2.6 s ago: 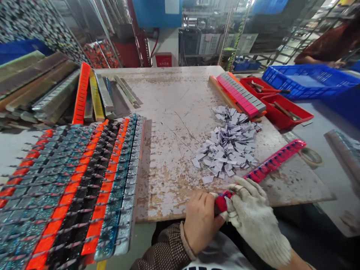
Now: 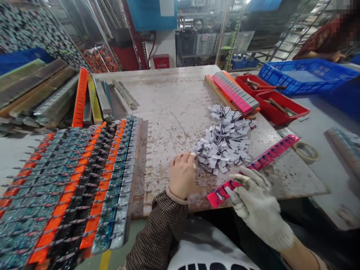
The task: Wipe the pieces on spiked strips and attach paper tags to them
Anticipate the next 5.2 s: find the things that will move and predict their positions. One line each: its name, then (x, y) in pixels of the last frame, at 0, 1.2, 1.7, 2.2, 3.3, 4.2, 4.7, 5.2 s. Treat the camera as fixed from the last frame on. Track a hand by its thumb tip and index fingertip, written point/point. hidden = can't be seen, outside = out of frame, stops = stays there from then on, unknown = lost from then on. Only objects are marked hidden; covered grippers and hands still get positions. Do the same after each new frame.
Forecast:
pink spiked strip: (256, 167) (264, 160) (264, 160) (264, 160) (255, 162) (264, 164) (269, 160) (269, 160)
white paper tag: hidden (240, 195) (238, 200) (236, 204) hidden hidden hidden hidden
white paper tag: hidden hidden hidden hidden hidden (210, 161) (242, 188) (259, 207)
left hand: (191, 166)/(196, 158) (241, 198)/(226, 207) unknown
right hand: (235, 191)/(233, 194) (249, 186)/(243, 190) (252, 192)/(237, 186) (244, 200)/(237, 197) (238, 181)/(239, 183) (241, 172)/(242, 167) (255, 183)/(247, 181) unknown

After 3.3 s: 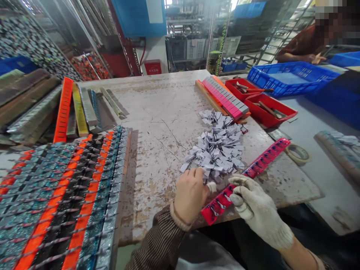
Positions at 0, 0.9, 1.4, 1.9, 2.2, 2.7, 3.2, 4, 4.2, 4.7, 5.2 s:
pink spiked strip: (249, 174) (257, 178) (262, 176) (262, 176) (262, 176) (252, 171) (249, 171) (261, 172) (261, 172) (261, 172) (253, 176)
white paper tag: hidden (203, 173) (237, 207) (256, 229) (253, 246) (237, 193) hidden hidden hidden hidden hidden
white paper tag: hidden hidden hidden hidden hidden hidden hidden (250, 194) (248, 208) (255, 216) hidden
left hand: (204, 186)/(204, 178) (206, 181)/(205, 169) (243, 214)/(229, 220) (255, 232)/(233, 242) (271, 258)/(234, 254) (219, 220)/(219, 204) (219, 207)/(217, 194) (243, 204)/(251, 197) (255, 213)/(233, 220) (256, 215)/(236, 226) (206, 174)/(207, 169)
right hand: (233, 195)/(234, 197) (235, 185)/(236, 180) (249, 201)/(242, 197) unknown

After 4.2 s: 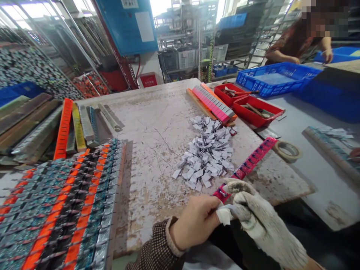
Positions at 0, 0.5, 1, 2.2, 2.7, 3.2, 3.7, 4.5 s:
pink spiked strip: (241, 173) (241, 173) (236, 177) (239, 176) (239, 176) (236, 177) stops
white paper tag: (228, 209) (235, 216) hidden hidden hidden hidden hidden hidden
white paper tag: hidden hidden hidden (237, 224) (232, 219) hidden hidden hidden
white paper tag: hidden hidden hidden hidden hidden hidden (210, 180) (253, 241)
left hand: (233, 213)/(216, 223) (235, 215)/(218, 228) (196, 179)/(197, 174) (249, 239)/(220, 241) (239, 227)/(223, 238) (203, 180)/(203, 175) (205, 183)/(204, 184) (263, 251)/(229, 247)
right hand: (239, 205)/(235, 208) (249, 218)/(242, 204) (236, 186)/(235, 189) (242, 222)/(236, 216) (239, 219)/(232, 218) (243, 183)/(241, 186) (235, 178)/(236, 179) unknown

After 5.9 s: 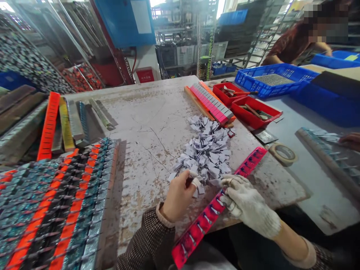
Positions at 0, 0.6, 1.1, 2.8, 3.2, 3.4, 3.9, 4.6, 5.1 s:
white paper tag: (194, 180) (225, 221) (236, 228) hidden hidden hidden hidden hidden hidden
white paper tag: hidden hidden hidden (237, 222) (250, 234) (240, 224) hidden hidden hidden
white paper tag: hidden hidden hidden hidden hidden hidden hidden (199, 172) (229, 198)
left hand: (197, 182)/(198, 181) (226, 223)/(207, 232) (234, 225)/(217, 239) (246, 227)/(222, 235) (259, 245)/(228, 251) (246, 229)/(226, 240) (206, 175)/(205, 171) (205, 178)/(204, 177) (237, 213)/(225, 203)
right hand: (227, 194)/(227, 194) (233, 213)/(233, 224) (246, 228)/(238, 220) (244, 220)/(247, 227) unknown

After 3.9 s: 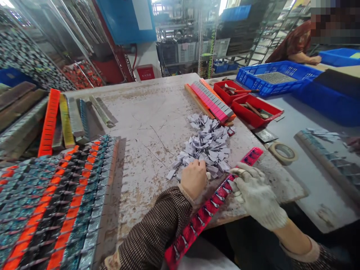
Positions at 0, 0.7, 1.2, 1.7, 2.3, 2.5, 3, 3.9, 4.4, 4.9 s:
pink spiked strip: (218, 198) (219, 197) (219, 199) (219, 199) (219, 199) (219, 196) (212, 207) (207, 219) (207, 219) (206, 216)
white paper tag: hidden (197, 169) (226, 195) (253, 244) (242, 191) hidden hidden hidden hidden hidden
white paper tag: hidden hidden hidden hidden hidden hidden (204, 166) (236, 220) (235, 220) hidden
left hand: (204, 172)/(203, 168) (203, 175)/(201, 174) (233, 210)/(222, 200) (268, 261)/(229, 253) (228, 193)/(224, 193) (215, 175)/(214, 168) (201, 171)/(205, 170) (242, 231)/(218, 239) (243, 226)/(222, 234) (210, 185)/(214, 184)
right hand: (237, 184)/(234, 184) (231, 180)/(229, 182) (235, 196)/(230, 198) unknown

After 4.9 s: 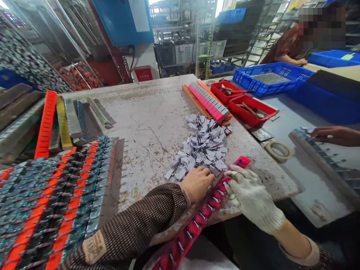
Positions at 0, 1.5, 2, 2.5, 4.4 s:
white paper tag: hidden (238, 215) (239, 182) hidden hidden
left hand: (208, 184)/(211, 183) (246, 227)/(218, 227) (215, 179)/(217, 178) (215, 174)/(218, 172) (242, 206)/(234, 209)

